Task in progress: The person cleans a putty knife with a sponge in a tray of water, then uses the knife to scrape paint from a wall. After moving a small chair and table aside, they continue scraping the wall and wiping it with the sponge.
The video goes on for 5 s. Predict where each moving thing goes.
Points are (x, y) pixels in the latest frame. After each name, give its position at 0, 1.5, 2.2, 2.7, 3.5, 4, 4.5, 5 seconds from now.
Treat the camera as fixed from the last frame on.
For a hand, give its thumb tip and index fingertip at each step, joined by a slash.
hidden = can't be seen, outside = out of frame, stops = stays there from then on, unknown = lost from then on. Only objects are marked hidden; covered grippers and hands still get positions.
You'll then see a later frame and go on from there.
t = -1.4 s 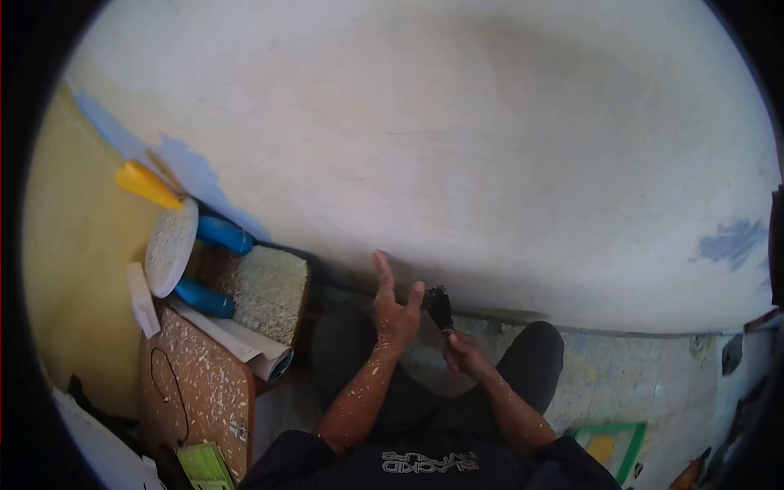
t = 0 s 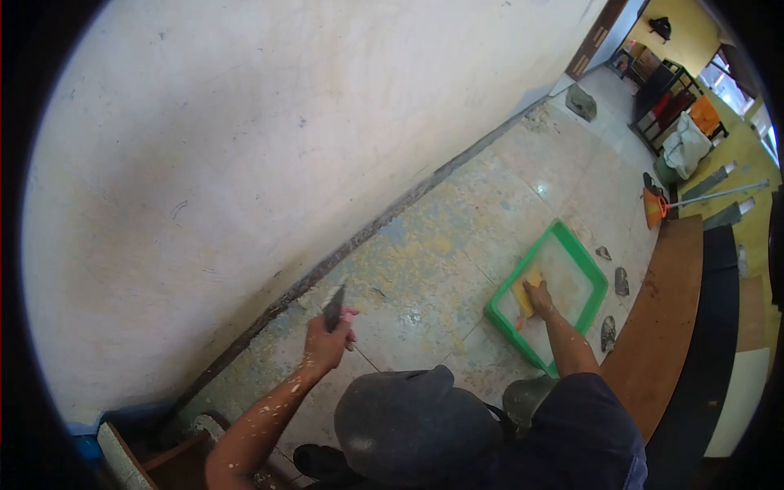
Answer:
putty knife with wooden handle: (332, 315) (392, 314) (397, 321) (401, 324) (427, 305) (436, 322) (436, 314) (441, 312)
yellow sponge: (527, 292) (524, 299) (490, 299) (461, 305) (442, 314) (441, 296) (457, 280) (477, 293)
green plastic tray: (548, 298) (548, 298) (531, 296) (509, 302) (476, 305) stops
left hand: (349, 315)/(355, 314) (405, 334)/(402, 323) (409, 337)/(406, 333) (414, 339)/(411, 331) (427, 320)/(429, 311) (447, 335)/(441, 318) (434, 337)/(425, 316) (440, 322)/(447, 315)
right hand: (525, 279)/(541, 280) (511, 302)/(513, 295) (474, 315)/(479, 301) (443, 320)/(454, 302) (428, 328)/(424, 318) (433, 306)/(440, 295) (460, 282)/(464, 275) (480, 298)/(485, 282)

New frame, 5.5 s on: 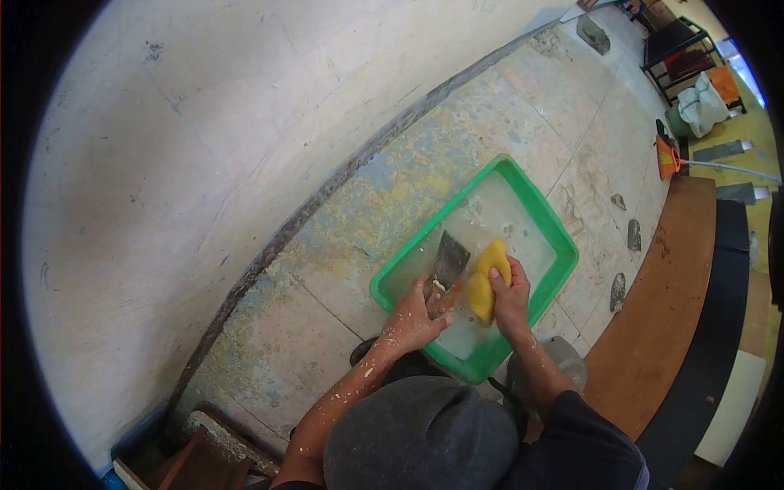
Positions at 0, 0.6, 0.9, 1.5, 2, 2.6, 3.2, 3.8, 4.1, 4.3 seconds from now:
putty knife with wooden handle: (443, 274) (453, 266) (442, 271) (438, 268) (464, 259) (438, 277) (449, 272) (447, 274) (440, 261) (440, 277)
yellow sponge: (488, 279) (448, 281) (458, 303) (491, 311) (446, 275) (443, 262) (530, 260) (485, 250) (504, 282) (488, 285)
left hand: (448, 318)/(419, 273) (438, 316)/(412, 256) (436, 311)/(413, 255) (435, 307)/(425, 274) (427, 304)/(423, 288) (425, 303)/(421, 286) (428, 299)/(422, 286) (424, 302)/(421, 288) (439, 295)/(431, 289) (436, 307)/(437, 315)
right hand: (493, 267)/(493, 255) (448, 291)/(445, 278) (462, 308)/(460, 295) (489, 298)/(489, 286) (445, 285)/(450, 271) (449, 252)/(456, 252) (533, 245)/(525, 236) (478, 242)/(480, 238) (509, 281)/(502, 261) (497, 285)/(486, 269)

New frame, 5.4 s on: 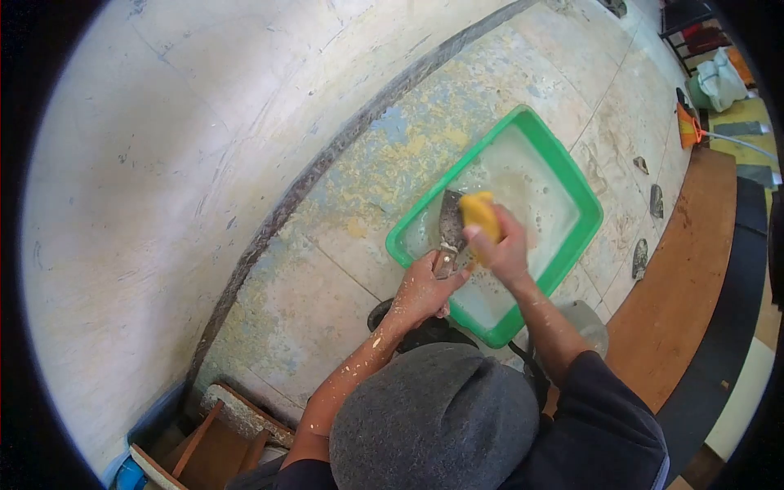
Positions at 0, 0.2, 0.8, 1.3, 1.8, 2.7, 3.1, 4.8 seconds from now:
putty knife with wooden handle: (450, 240) (445, 266) (451, 229) (468, 230) (472, 235) (439, 207) (429, 237) hidden
yellow sponge: (479, 219) (445, 219) (492, 233) (483, 240) (491, 246) (475, 260) hidden (552, 234)
left hand: (465, 271)/(455, 270) (461, 277)/(451, 267) (459, 269)/(453, 264) (472, 265)/(447, 247) (471, 271)/(449, 255) (441, 249)/(428, 233) (418, 279)/(413, 260) unknown
right hand: (468, 227)/(474, 207) (439, 236)/(451, 217) (495, 221)/(490, 209) (493, 192)/(460, 187) (508, 192)/(474, 193) (482, 254)/(483, 230) (480, 281)/(478, 263) (545, 200)/(544, 225)

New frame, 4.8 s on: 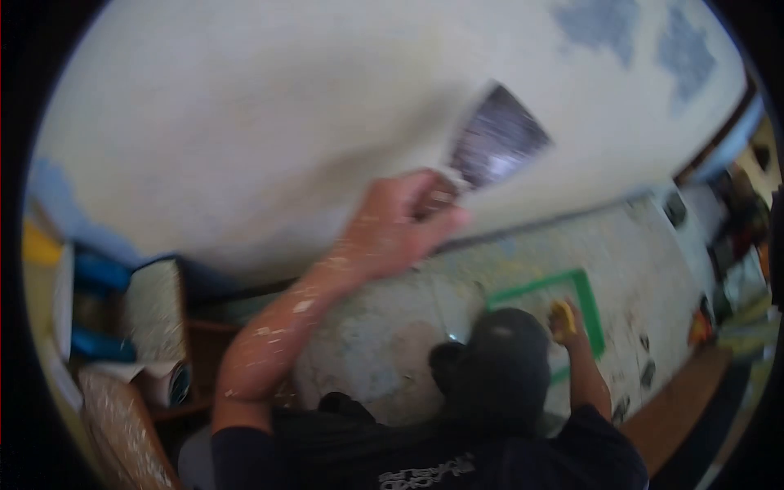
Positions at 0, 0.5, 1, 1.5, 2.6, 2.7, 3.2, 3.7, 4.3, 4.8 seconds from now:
putty knife with wooden handle: (475, 165) (449, 135) (432, 138) outside hidden hidden hidden hidden hidden hidden
yellow sponge: (562, 316) (538, 308) (548, 320) hidden hidden (48, 258) (79, 288) hidden hidden (76, 161)
left hand: (466, 214)/(451, 208) (437, 187)/(414, 187) (430, 188)/(403, 183) (260, 0)/(246, 18) unknown
right hand: (564, 297)/(560, 308) (532, 309)/(529, 306) (548, 295)/(545, 301) (550, 235)/(541, 224) unknown

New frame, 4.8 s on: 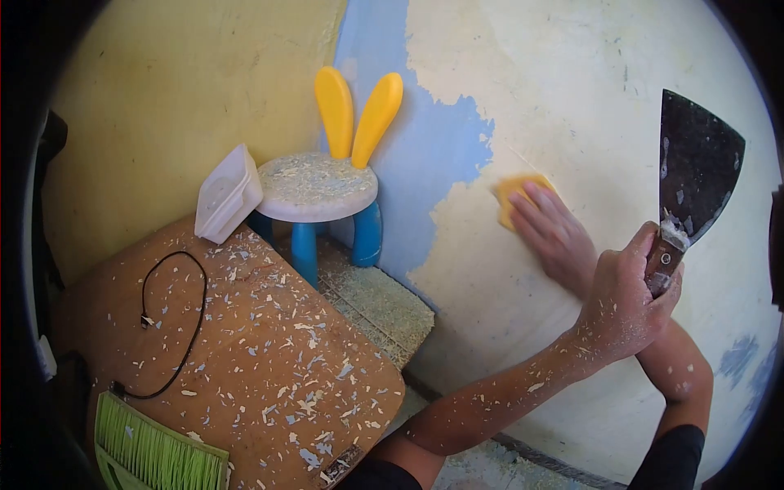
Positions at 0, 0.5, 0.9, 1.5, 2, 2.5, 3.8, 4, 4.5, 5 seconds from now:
putty knife with wooden handle: (684, 208) (631, 233) (652, 230) (671, 252) (696, 287) (743, 317) (541, 206) (529, 200) (520, 191) (516, 193)
yellow sponge: (519, 198) outside hidden hidden hidden hidden hidden hidden hidden hidden
left hand: (676, 269)/(665, 249) (639, 269)/(627, 261) (652, 256)/(645, 257) (677, 283)/(670, 270) (678, 319)/(663, 255) (642, 354)/(609, 283) (554, 215)/(520, 186) (539, 209)/(511, 183) (534, 202)/(508, 183) (528, 201)/(503, 180)
right hand: (536, 236)/(522, 214) outside outside (659, 316)/(647, 300) (667, 339)/(662, 317) (734, 333)/(728, 319) (562, 246)/(542, 240) (550, 235)/(532, 222) (540, 224)/(526, 209) (534, 226)/(520, 207)

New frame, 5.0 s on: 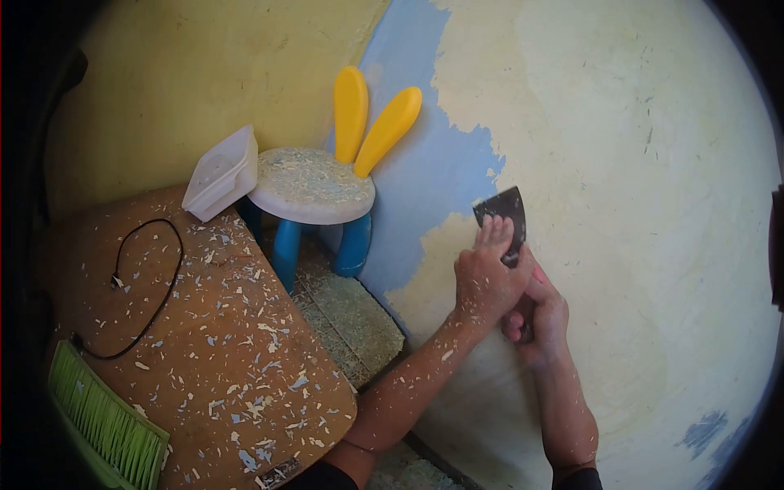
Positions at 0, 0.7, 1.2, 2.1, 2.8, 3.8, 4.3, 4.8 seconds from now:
putty knife with wooden handle: (513, 236) (511, 235) (514, 244) (500, 228) (492, 226) (492, 224) (507, 227) (496, 223)
left hand: (523, 247)/(502, 220) (521, 251)/(502, 224) (522, 259)/(505, 230) (520, 241)/(500, 222) (512, 240)/(494, 226) (508, 235)/(492, 221) (525, 239)/(507, 225) (512, 237)/(495, 224)
right hand: (524, 274)/(514, 251) (521, 278)/(515, 256) (526, 283)/(509, 275) (517, 279)/(495, 281) (515, 281)/(497, 280) (514, 280)/(494, 279) (527, 281)/(508, 279) (517, 277)/(500, 281)

